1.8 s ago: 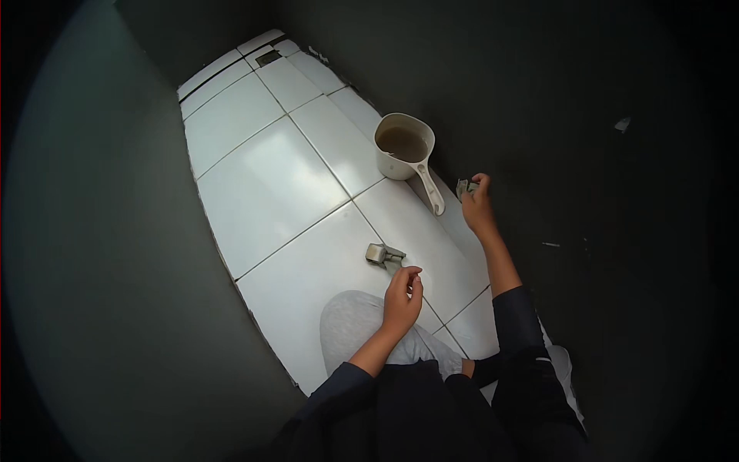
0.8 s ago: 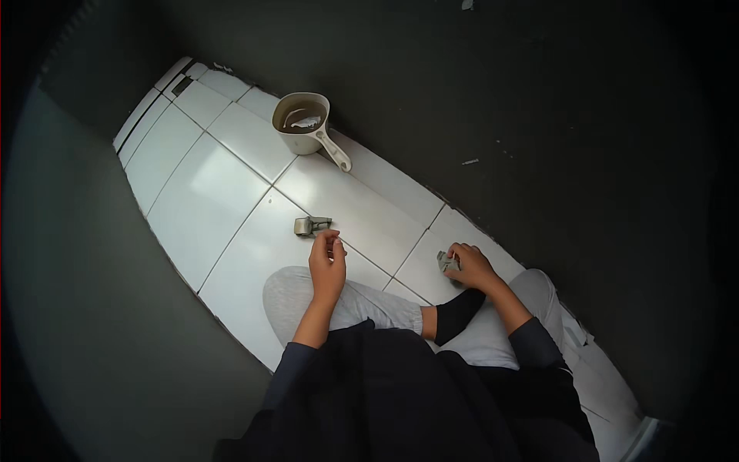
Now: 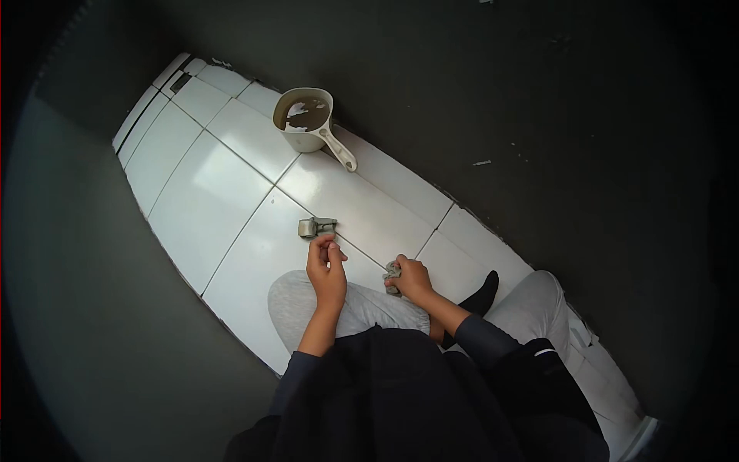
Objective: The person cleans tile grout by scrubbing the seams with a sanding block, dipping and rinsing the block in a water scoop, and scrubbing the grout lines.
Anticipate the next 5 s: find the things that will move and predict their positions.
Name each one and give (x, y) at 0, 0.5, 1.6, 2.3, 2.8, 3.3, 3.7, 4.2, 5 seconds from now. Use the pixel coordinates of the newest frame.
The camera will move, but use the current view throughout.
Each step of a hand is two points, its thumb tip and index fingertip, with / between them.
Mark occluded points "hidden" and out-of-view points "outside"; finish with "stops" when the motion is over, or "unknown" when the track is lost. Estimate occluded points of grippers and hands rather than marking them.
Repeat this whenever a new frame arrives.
small crumpled gray rag: (393, 277) (325, 217) (354, 180) stops
white sanding block with gray sheet: (312, 228) (312, 228) (289, 219) (294, 160) outside (185, 11) (165, 11) (120, 93) outside
left hand: (333, 244)/(335, 237) (317, 243)/(315, 235) (288, 241)/(284, 231) (285, 239)/(281, 231) (293, 240)/(289, 233) (257, 289)/(250, 281) (289, 335)/(280, 312) (291, 339)/(285, 316) (270, 318)/(267, 299)
right hand: (384, 284)/(397, 267) (320, 222)/(328, 210) (300, 220)/(285, 217) (304, 171)/(309, 144) outside outside outside/(168, 0) (112, 57)/(115, 70) outside

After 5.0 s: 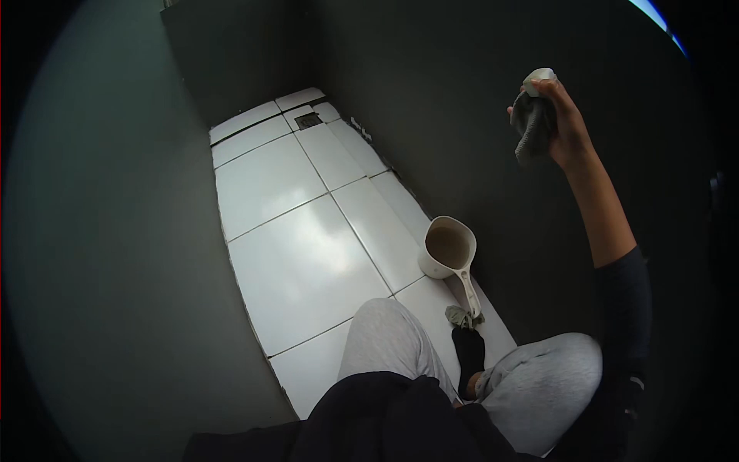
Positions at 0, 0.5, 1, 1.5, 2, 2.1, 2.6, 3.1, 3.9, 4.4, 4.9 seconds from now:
white sanding block with gray sheet: (535, 102) (477, 102) (449, 132) (367, 160) (443, 215) (445, 216) (451, 239) (457, 256) (458, 233) (344, 195) (332, 191)
left hand: (342, 407)/(344, 389) (335, 396)/(338, 380) (328, 384)/(334, 371) (328, 366)/(333, 360) (311, 350)/(310, 338) (297, 321)/(294, 309) (306, 307)/(310, 285) (300, 301)/(305, 287) (306, 201)/(311, 208) (332, 214)/(324, 224) (334, 220)/(327, 229)
right hand: (538, 78)/(528, 80) (464, 91)/(466, 84) (439, 141)/(442, 126) (374, 178)/(363, 158) (450, 227)/(443, 215) (447, 231)/(444, 219) (445, 249)/(449, 233) (451, 264)/(456, 250) (460, 224)/(464, 220) (343, 200)/(344, 190) (331, 201)/(327, 190)

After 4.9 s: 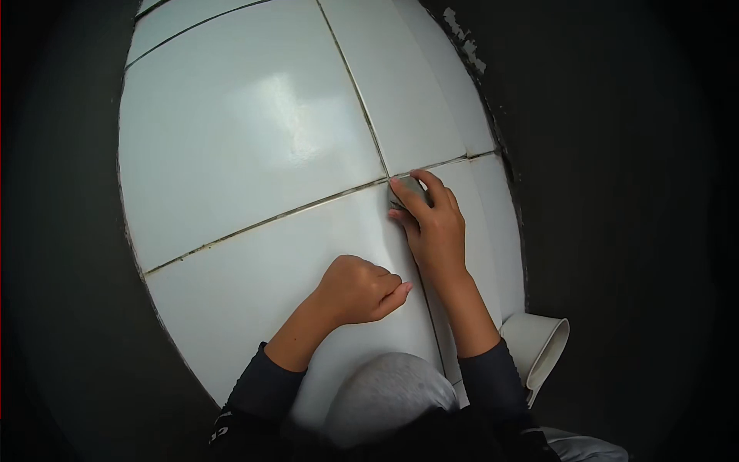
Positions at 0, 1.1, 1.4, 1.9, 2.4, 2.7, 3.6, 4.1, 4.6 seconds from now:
white sanding block with gray sheet: (405, 193) (421, 251) (402, 191) (407, 208) (417, 241) (400, 191) (416, 234) (413, 225) (453, 268)
right hand: (397, 215)/(396, 186) (413, 263)/(406, 237) (401, 216)/(392, 189) (410, 230)/(398, 204) (418, 256)/(405, 229) (413, 223)/(395, 191) (425, 256)/(405, 228) (418, 246)/(401, 219) (451, 283)/(455, 252)

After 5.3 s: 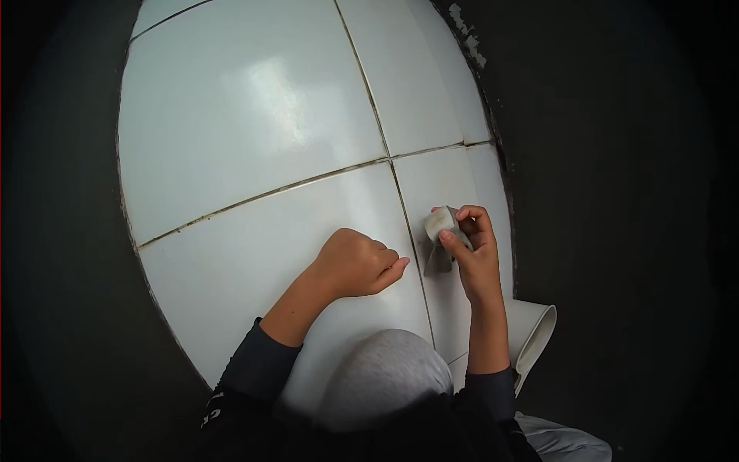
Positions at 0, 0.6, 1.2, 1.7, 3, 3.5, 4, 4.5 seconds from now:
white sanding block with gray sheet: (441, 229) (414, 211) (403, 180) (399, 170) (396, 166) (397, 171) (399, 179) (403, 195)
right hand: (442, 230)/(456, 216) (417, 221)/(411, 190) (414, 196)/(401, 168) (413, 188)/(398, 161) (410, 186)/(395, 160) (414, 189)/(395, 161) (412, 193)/(400, 169) (414, 204)/(403, 185)

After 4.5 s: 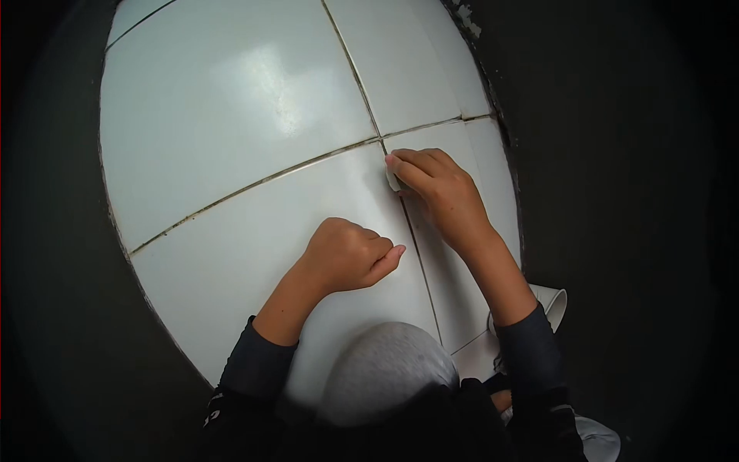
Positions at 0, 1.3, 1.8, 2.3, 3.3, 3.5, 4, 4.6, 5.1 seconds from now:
white sanding block with gray sheet: (396, 177) (384, 148) (409, 219) (424, 264) (442, 313) (428, 257) (435, 265) (430, 252) (405, 199)
right hand: (409, 187)/(395, 166) (401, 158)/(383, 135) (420, 231)/(410, 207) (433, 271)/(422, 253) (448, 319)/(435, 303) (438, 275)/(428, 256) (442, 286)/(433, 269) (437, 273)/(427, 252) (410, 217)/(406, 188)

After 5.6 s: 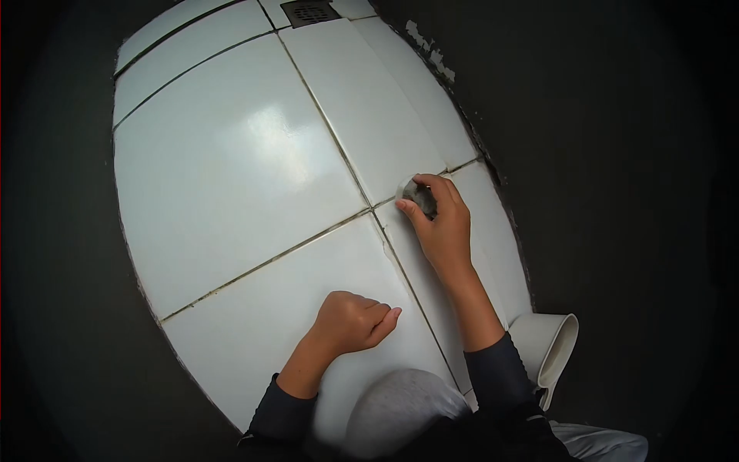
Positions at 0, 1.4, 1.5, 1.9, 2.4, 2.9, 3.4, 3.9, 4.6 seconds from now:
white sanding block with gray sheet: (417, 198) (386, 202) (396, 199) (425, 189) (420, 189) (443, 178) (433, 184) (448, 179) (447, 185)
right hand: (401, 202)/(416, 183) (387, 213)/(388, 188) (393, 211)/(393, 185) (413, 197)/(418, 175) (419, 197)/(420, 174) (434, 187)/(437, 167) (433, 191)/(436, 168) (440, 188)/(444, 167) (446, 188)/(451, 169)

